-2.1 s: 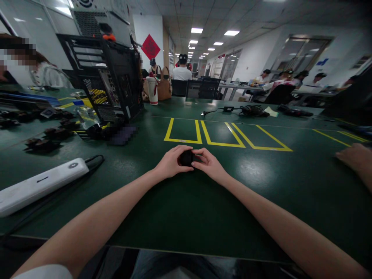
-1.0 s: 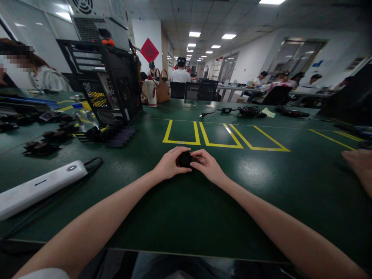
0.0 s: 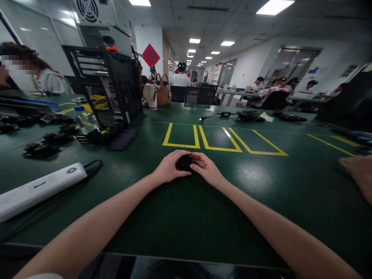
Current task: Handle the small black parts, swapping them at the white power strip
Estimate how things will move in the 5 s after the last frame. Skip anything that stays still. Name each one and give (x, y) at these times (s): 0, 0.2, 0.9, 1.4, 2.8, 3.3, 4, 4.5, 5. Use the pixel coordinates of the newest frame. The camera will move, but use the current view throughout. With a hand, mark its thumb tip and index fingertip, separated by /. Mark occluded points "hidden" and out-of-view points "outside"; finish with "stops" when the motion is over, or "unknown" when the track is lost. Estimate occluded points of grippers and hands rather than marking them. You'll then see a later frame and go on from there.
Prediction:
small black rounded mouse-like part: (185, 163) (185, 163) (184, 163) (184, 163) (184, 163) (187, 162) (206, 156) (209, 158) (200, 216)
left hand: (190, 174)/(191, 154) (189, 174)/(192, 154) (190, 174)/(192, 153) (190, 173)/(192, 153) (190, 173)/(191, 154) (191, 169)/(191, 150) (212, 159)/(201, 149) (213, 165)/(208, 146) (203, 240)/(207, 190)
right hand: (192, 166)/(190, 157) (192, 168)/(191, 159) (192, 168)/(191, 159) (192, 167)/(192, 161) (192, 167)/(193, 161) (195, 173)/(193, 160) (209, 166)/(208, 155) (212, 166)/(210, 156) (206, 230)/(198, 197)

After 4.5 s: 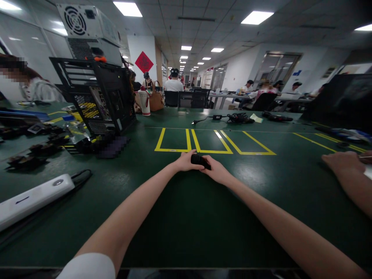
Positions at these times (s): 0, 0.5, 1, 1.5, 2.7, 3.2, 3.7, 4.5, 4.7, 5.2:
small black rounded mouse-like part: (199, 161) (188, 221) (170, 251) (140, 248) hidden (92, 207) (179, 157) (178, 161) stops
left hand: (202, 168)/(198, 150) (190, 245)/(194, 194) outside/(176, 216) (149, 251)/(158, 233) unknown
right hand: (202, 169)/(200, 159) (193, 235)/(186, 202) outside/(167, 226) outside/(154, 236) (223, 223)/(222, 212) (214, 222)/(209, 212) (184, 153)/(183, 154) (184, 160)/(183, 155) stops

